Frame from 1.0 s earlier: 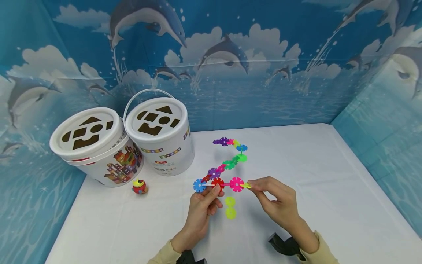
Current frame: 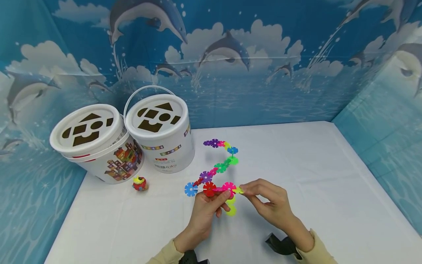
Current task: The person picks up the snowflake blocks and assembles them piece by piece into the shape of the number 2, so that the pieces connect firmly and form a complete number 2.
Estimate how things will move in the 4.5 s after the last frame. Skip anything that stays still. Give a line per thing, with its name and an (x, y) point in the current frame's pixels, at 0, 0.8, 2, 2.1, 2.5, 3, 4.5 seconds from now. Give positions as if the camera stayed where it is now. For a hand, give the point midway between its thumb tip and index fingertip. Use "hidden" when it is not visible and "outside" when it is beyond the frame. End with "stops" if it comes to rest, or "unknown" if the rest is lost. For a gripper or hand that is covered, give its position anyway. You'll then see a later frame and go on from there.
yellow snowflake block: (231, 210) (231, 210) hidden hidden (240, 212) (240, 210) (247, 189)
right hand: (251, 196) (239, 208) (235, 208) (235, 209) (242, 214) (243, 211) (254, 189)

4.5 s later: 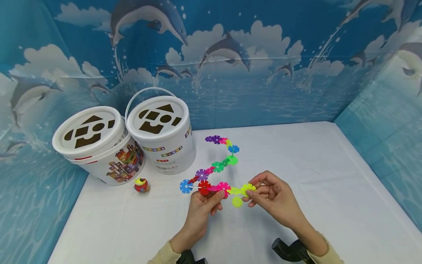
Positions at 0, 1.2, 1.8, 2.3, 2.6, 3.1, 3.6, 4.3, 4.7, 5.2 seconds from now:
yellow snowflake block: (235, 191) (233, 191) (232, 191) (230, 190) (229, 188) (229, 189) (228, 189) stops
yellow snowflake block: (249, 190) (244, 192) (242, 193) (240, 192) (238, 190) (239, 191) (238, 191) stops
yellow snowflake block: (237, 202) (237, 202) (237, 202) (237, 202) (237, 202) (238, 202) (247, 189) (254, 189) (252, 192) (247, 192)
right hand: (256, 190) (252, 191) (251, 191) (249, 191) (248, 193) (245, 203) (251, 189) (262, 192) (261, 197) (259, 195)

